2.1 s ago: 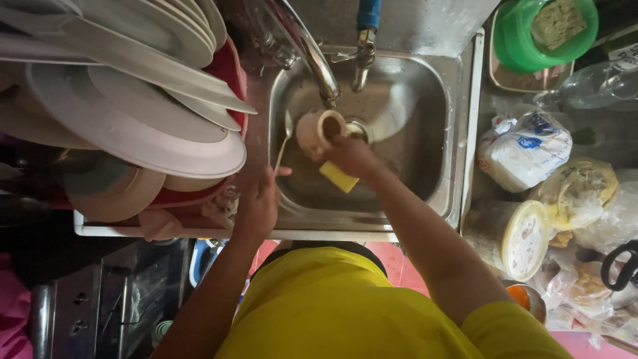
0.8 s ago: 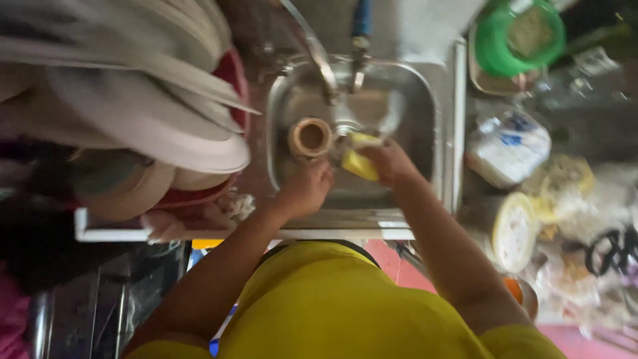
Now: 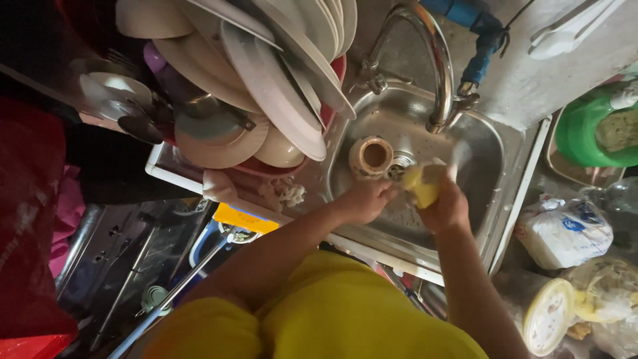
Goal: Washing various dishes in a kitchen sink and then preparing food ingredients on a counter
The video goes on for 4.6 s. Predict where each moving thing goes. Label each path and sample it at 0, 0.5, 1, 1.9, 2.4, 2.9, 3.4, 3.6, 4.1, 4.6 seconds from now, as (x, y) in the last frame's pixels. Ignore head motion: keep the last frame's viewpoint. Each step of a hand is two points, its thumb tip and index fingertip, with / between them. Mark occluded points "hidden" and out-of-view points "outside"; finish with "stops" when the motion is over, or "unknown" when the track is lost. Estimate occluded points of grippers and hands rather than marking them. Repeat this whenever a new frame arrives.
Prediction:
beige ceramic jar with fruit pattern: (371, 158) (371, 158) (371, 158) (371, 151) (415, 156) (438, 167) (428, 162) (431, 164) (429, 164) (438, 170)
metal spoon: (396, 185) hidden hidden (344, 173) (369, 195) (402, 223) (393, 208) (380, 211) stops
yellow and green sponge: (423, 184) (418, 177) (389, 194) (414, 186) (433, 180) hidden hidden hidden (456, 179) (462, 185)
left hand: (392, 193)/(390, 199) (399, 188)/(400, 187) (414, 151)/(416, 156) (338, 146)/(345, 140) (428, 175)/(409, 157) (438, 138)/(435, 158) (432, 174)/(423, 165) (423, 146)/(418, 169) (424, 170)/(413, 174) (429, 154)/(429, 176)
right hand: (425, 163)/(429, 157) (432, 169)/(439, 165) (397, 186)/(389, 179) (351, 162)/(366, 148) (440, 144)/(429, 156) (434, 169)/(433, 172) (442, 176)/(446, 154) (413, 189)/(438, 172) (423, 176)/(433, 169) (429, 179)/(424, 199)

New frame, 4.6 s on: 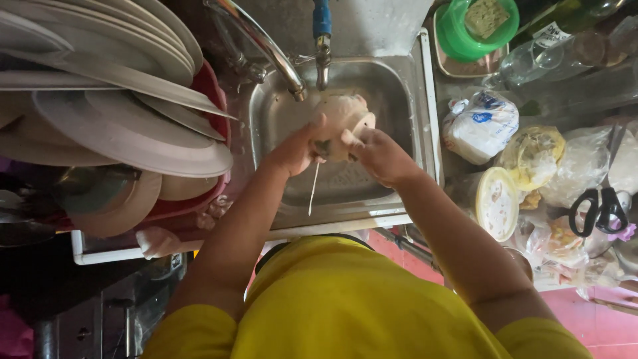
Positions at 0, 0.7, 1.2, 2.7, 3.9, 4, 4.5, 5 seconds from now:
beige ceramic jar with fruit pattern: (342, 126) (347, 124) (350, 126) (365, 122) (352, 131) (353, 133) (354, 135) (347, 128)
metal spoon: (314, 183) (322, 188) (319, 189) (327, 175) (309, 179) (303, 178) (310, 184) (316, 183)
yellow and green sponge: (363, 129) (370, 135) (367, 149) hidden hidden hidden hidden hidden
left hand: (324, 115)/(339, 134) (324, 102)/(349, 124) (333, 106)/(341, 135) (350, 111)/(349, 125) (339, 132)/(341, 137) (341, 126)/(339, 142) (337, 122)/(334, 154) (332, 124)/(327, 148)
right hand: (340, 137)/(346, 156) (376, 126)/(374, 123) (359, 161)/(368, 148) (366, 148)/(365, 112) (369, 167)/(367, 160) (371, 178)/(367, 166) (364, 167)/(364, 166) (362, 134)/(344, 126)

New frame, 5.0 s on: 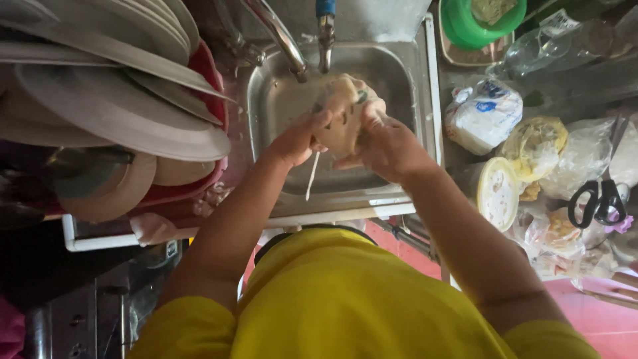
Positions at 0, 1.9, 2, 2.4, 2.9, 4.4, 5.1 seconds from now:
beige ceramic jar with fruit pattern: (348, 114) (350, 117) (346, 122) (345, 117) (342, 120) (347, 128) (347, 119)
metal spoon: (314, 172) (309, 179) (303, 176) (307, 177) (306, 176) (291, 176) (315, 183)
left hand: (332, 111)/(326, 135) (332, 115)/(321, 138) (332, 116)/(319, 142) (326, 110)/(316, 137) (327, 112)/(319, 136) (336, 109)/(321, 136) (325, 120)/(315, 143)
right hand: (362, 121)/(344, 114) (366, 154)/(363, 144) (347, 151)/(350, 147) (350, 130)/(354, 118) (353, 120)/(348, 126) (339, 172)/(356, 162) (348, 163)/(352, 132)

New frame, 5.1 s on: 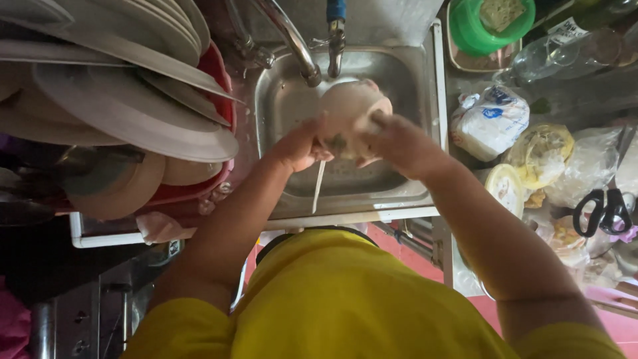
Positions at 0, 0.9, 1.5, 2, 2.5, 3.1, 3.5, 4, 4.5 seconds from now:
beige ceramic jar with fruit pattern: (354, 120) (352, 123) (348, 122) (346, 129) (350, 121) (357, 133) (354, 138) (363, 146) (365, 122)
metal spoon: (320, 182) (306, 183) (307, 179) (300, 175) (306, 186) (307, 184) (306, 185) hidden hidden
yellow and green sponge: hidden hidden hidden hidden hidden (359, 131) (397, 116) (379, 105) (404, 133)
left hand: (332, 120)/(321, 143) (326, 104)/(326, 145) (334, 115)/(321, 142) (328, 105)/(317, 140) (353, 128)/(330, 105) (360, 118)/(343, 106) (354, 124)/(336, 110) (361, 158)/(344, 117) (352, 143)/(334, 92)
right hand: (354, 163)/(358, 133) (356, 150)/(362, 146) (349, 163)/(356, 147) (337, 146)/(340, 146) (357, 152)/(356, 146) (355, 142)/(362, 138) (418, 117)/(419, 116) (359, 117)/(361, 107) (388, 128)/(395, 103)

